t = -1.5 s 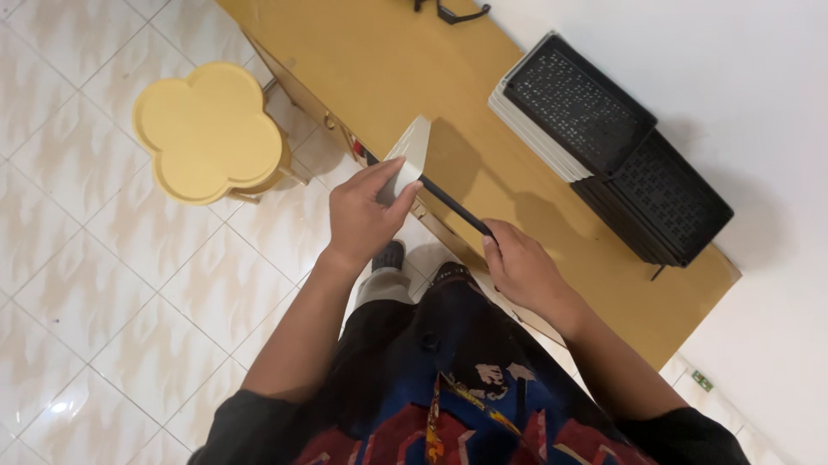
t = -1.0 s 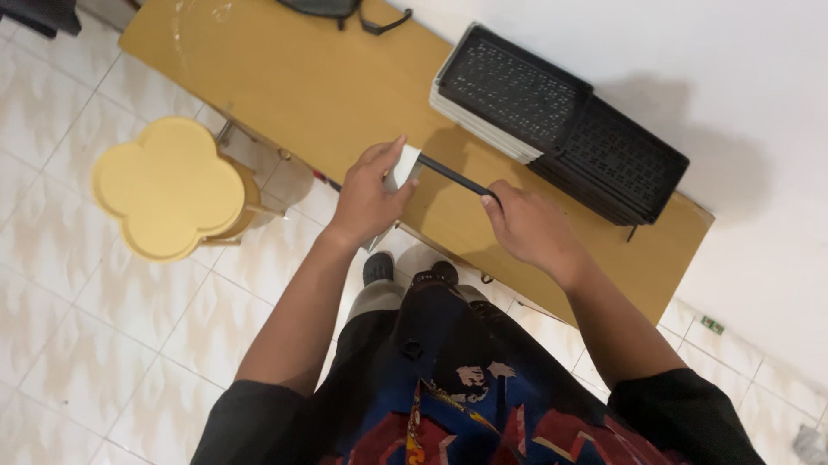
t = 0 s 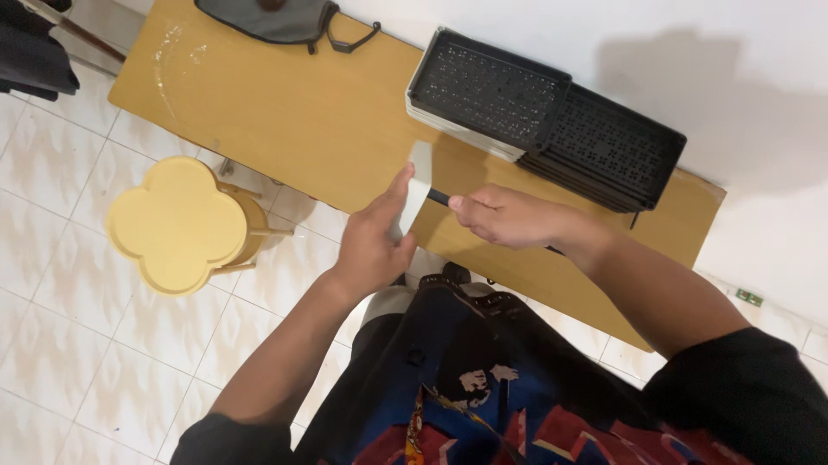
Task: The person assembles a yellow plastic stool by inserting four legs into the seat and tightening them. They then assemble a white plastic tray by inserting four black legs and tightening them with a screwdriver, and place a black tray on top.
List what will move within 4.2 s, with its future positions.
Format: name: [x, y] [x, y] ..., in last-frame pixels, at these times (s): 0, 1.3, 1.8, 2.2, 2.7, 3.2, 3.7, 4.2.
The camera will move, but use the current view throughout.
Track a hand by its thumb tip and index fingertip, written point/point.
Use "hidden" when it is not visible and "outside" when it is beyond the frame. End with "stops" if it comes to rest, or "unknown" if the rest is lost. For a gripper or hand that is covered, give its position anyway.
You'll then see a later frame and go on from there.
white perforated plastic tray: [414, 196] [383, 219] [379, 200] [377, 218] [398, 225] [391, 217] [402, 221] [348, 211]
black tube leg: [498, 223] [463, 238] [466, 245] [406, 193] [343, 138] [330, 123] [379, 107] [399, 95]
black tube leg: hidden hidden hidden hidden [557, 160] [572, 153] [495, 213] [480, 232]
left hand: [407, 233]/[408, 167] [387, 250]/[371, 194] [389, 249]/[374, 191] [344, 251]/[344, 235] [337, 241]/[352, 234] [330, 239]/[343, 230] [325, 227]/[342, 217] [316, 208]/[287, 176]
right hand: [449, 199]/[478, 228] [461, 248]/[479, 248] [464, 245]/[478, 260] [500, 203]/[485, 207] [576, 164]/[576, 154] [590, 150]/[590, 139] [477, 219]/[481, 201] [470, 230]/[459, 226]

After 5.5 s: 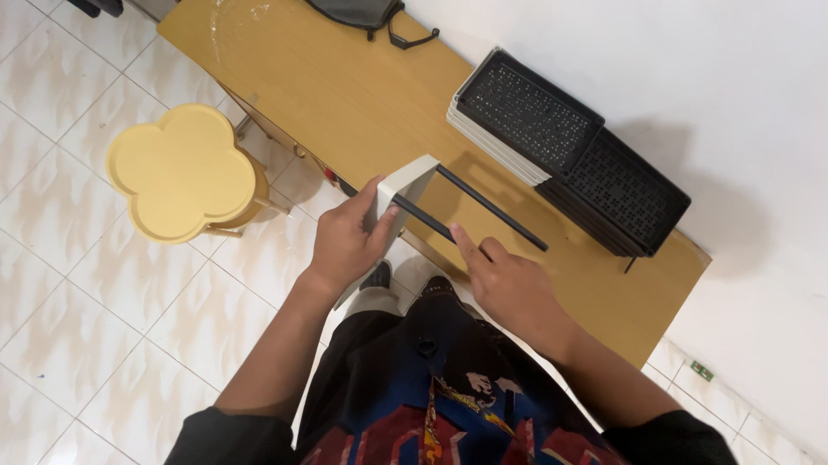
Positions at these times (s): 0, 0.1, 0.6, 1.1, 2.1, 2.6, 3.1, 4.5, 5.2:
white perforated plastic tray: [392, 213] [392, 211] [389, 208] [395, 209] [403, 191] [399, 210] [410, 223] [398, 183] [363, 183]
black tube leg: [492, 208] [487, 202] [482, 201] [482, 203] [491, 177] [495, 189] [515, 218] [496, 176] [468, 141]
black tube leg: [455, 238] [457, 237] [454, 236] [462, 232] [473, 254] [482, 269] [483, 294] [450, 273] [423, 214]
left hand: [395, 211]/[382, 176] [401, 213]/[384, 177] [397, 213]/[381, 179] [405, 212]/[387, 179] [413, 228]/[404, 162] [420, 228]/[418, 178] [415, 238]/[439, 194] [376, 222]/[382, 183] [338, 173]/[335, 141]
right hand: [475, 269]/[456, 226] [484, 275]/[462, 229] [484, 276]/[459, 231] [485, 269]/[464, 224] [457, 255]/[467, 247] [444, 259]/[459, 255] [449, 260]/[456, 288] [449, 283]/[465, 281] [517, 232]/[487, 236]

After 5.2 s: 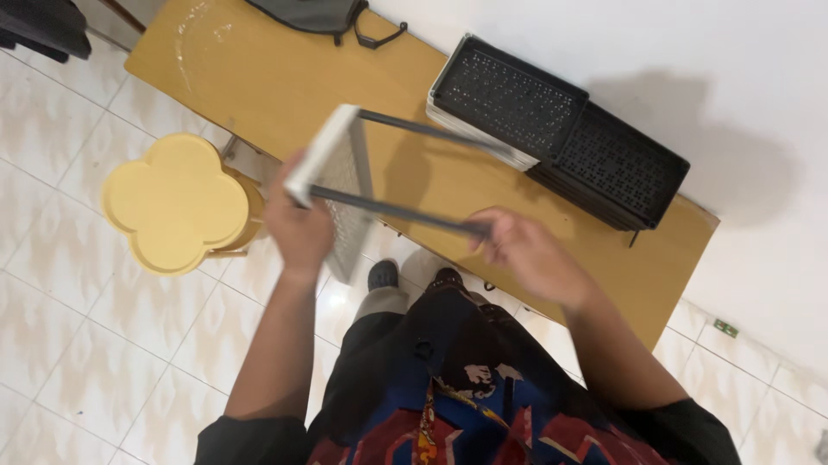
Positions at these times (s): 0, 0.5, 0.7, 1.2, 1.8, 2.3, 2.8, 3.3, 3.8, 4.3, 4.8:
white perforated plastic tray: [336, 191] [384, 220] [394, 212] [403, 155] [321, 217] [333, 236] [337, 229] [331, 224] [346, 201] [362, 220] [362, 231]
black tube leg: [436, 133] [421, 81] [438, 63] [526, 63] [446, 180] [446, 213] [432, 214] [400, 217] [410, 217] [412, 244] [414, 271]
black tube leg: [401, 213] [319, 120] [349, 82] [437, 4] [399, 108] [420, 144] [421, 146] [396, 152] [417, 153] [440, 173] [427, 208]
black tube leg: hidden hidden hidden hidden [577, 178] [576, 175] [581, 169] [582, 172] [512, 192] [417, 232] [431, 230]
left hand: [311, 184]/[300, 153] [332, 178]/[327, 151] [357, 185]/[351, 165] [366, 224]/[362, 212] [262, 216]/[272, 217] [292, 218]/[294, 232] [317, 212]/[309, 218] [326, 208]/[311, 195] [347, 200]/[327, 187] [357, 221]/[342, 198] [367, 225]/[350, 226]
right hand: [496, 220]/[468, 226] [460, 249]/[458, 234] [464, 233]/[452, 237] [466, 237]/[450, 222] [602, 195]/[599, 183] [601, 185]/[595, 179] [604, 174]/[603, 171] [600, 175]/[603, 169] [511, 201]/[509, 172] [426, 245]/[404, 221] [453, 252]/[418, 220]

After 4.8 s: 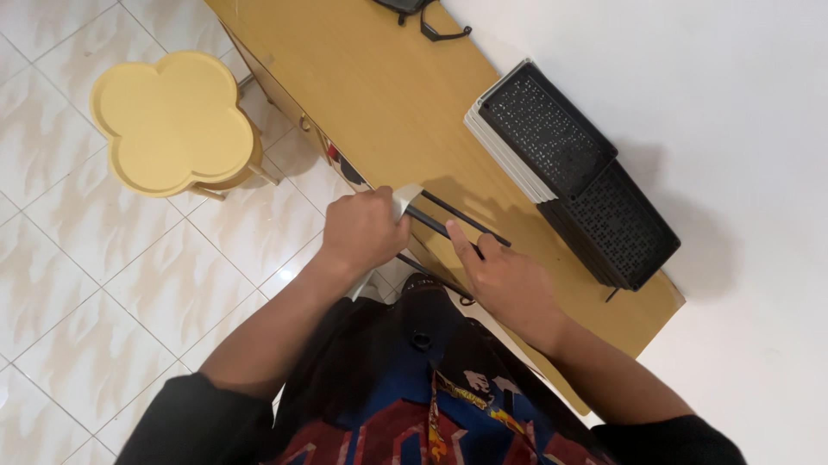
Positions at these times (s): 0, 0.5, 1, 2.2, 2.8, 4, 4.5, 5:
white perforated plastic tray: [395, 220] [406, 228] [428, 182] [416, 183] [429, 204] [406, 200] [416, 187] [415, 177]
black tube leg: [433, 274] hidden hidden hidden hidden [448, 254] [468, 257] [455, 244]
black tube leg: [466, 218] [462, 221] [471, 212] [481, 156] [498, 170] hidden [488, 197] [480, 187]
black tube leg: [463, 240] [469, 252] [482, 255] [497, 259] [501, 273] [479, 200] [485, 164] [483, 166]
left hand: [402, 215]/[384, 210] [417, 230]/[395, 222] [421, 238]/[431, 185] [425, 246]/[448, 202] [430, 261]/[455, 216] [416, 212]/[404, 163] [398, 207]/[404, 159] [398, 202]/[407, 157]
right hand: [478, 268]/[456, 226] [469, 264]/[455, 239] [469, 253]/[467, 240] [473, 252]/[478, 250] [480, 263]/[477, 275] [526, 228]/[528, 221] [555, 237]/[553, 235] [592, 261]/[597, 258]

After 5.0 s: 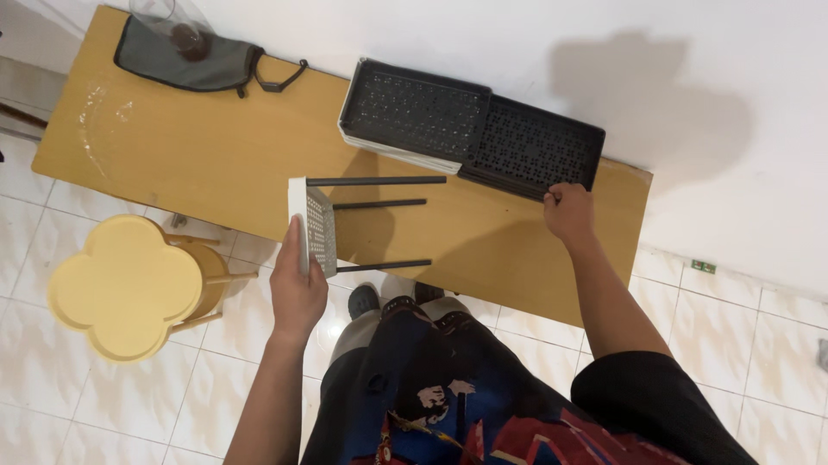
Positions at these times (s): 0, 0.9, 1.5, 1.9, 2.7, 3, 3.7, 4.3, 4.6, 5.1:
white perforated plastic tray: [313, 229] [313, 230] [312, 239] [318, 256] [304, 269] [302, 262] [275, 268] [303, 288] [291, 312] [316, 222]
black tube leg: [384, 266] [380, 274] [380, 280] [386, 338] [340, 369] [330, 373] [321, 381] [348, 386] hidden hidden
black tube leg: [379, 204] [380, 211] [378, 216] [384, 274] [367, 305] [365, 306] [344, 308] hidden hidden hidden
black tube leg: [376, 181] [380, 181] [386, 189] [404, 193] [387, 217] [392, 216] [374, 218] [402, 235] [400, 250] hidden
black tube leg: [517, 182] [506, 186] [495, 229] [401, 266] [382, 283] [394, 279] [395, 288] [416, 315] [410, 321] hidden
left hand: [311, 259]/[294, 218] [315, 258]/[296, 212] [324, 273]/[293, 243] [320, 260]/[287, 235] [317, 286]/[287, 258] [318, 285]/[285, 251] [307, 298]/[275, 260] [341, 318]/[306, 277] [339, 326]/[315, 285] [376, 310]/[388, 285]
right hand: [547, 197]/[552, 191] [529, 200]/[537, 190] [496, 238]/[497, 218] [416, 283]/[402, 257] [417, 305]/[382, 277] [396, 286]/[383, 282] [365, 295]/[389, 299] [354, 317]/[371, 314] [360, 317]/[374, 322] [405, 253]/[380, 247]

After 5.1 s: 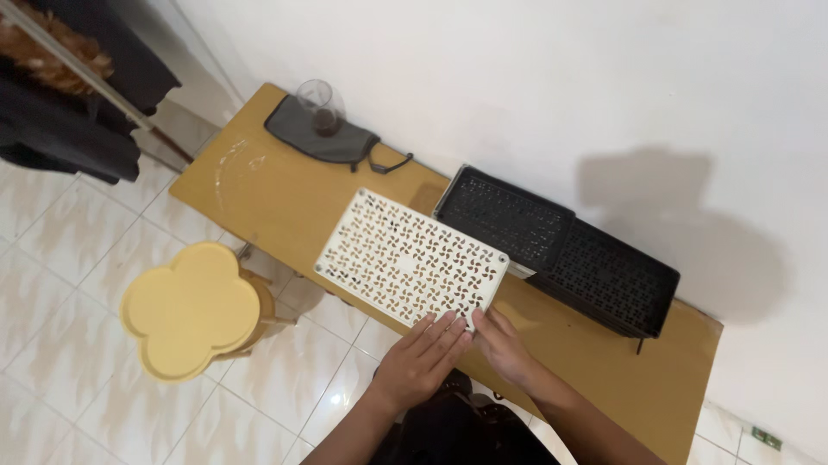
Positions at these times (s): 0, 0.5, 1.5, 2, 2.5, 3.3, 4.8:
white perforated plastic tray: [410, 262] [434, 275] [430, 273] [448, 261] [452, 259] [452, 259] [451, 250]
orange and black screwdriver: [640, 345] [640, 345] [645, 316] [715, 332] [535, 314] [521, 324] [533, 313]
left hand: [449, 353]/[465, 330] [412, 318]/[402, 282] [473, 344]/[469, 293] [489, 326]/[480, 283] [535, 331]/[537, 315] [514, 334]/[525, 310] [497, 319]/[506, 300]
right hand: [478, 307]/[453, 298] [496, 304]/[481, 300] [621, 343]/[630, 348] [696, 359]/[681, 357] [521, 358]/[511, 360] [514, 331]/[510, 318] [514, 308]/[532, 285]

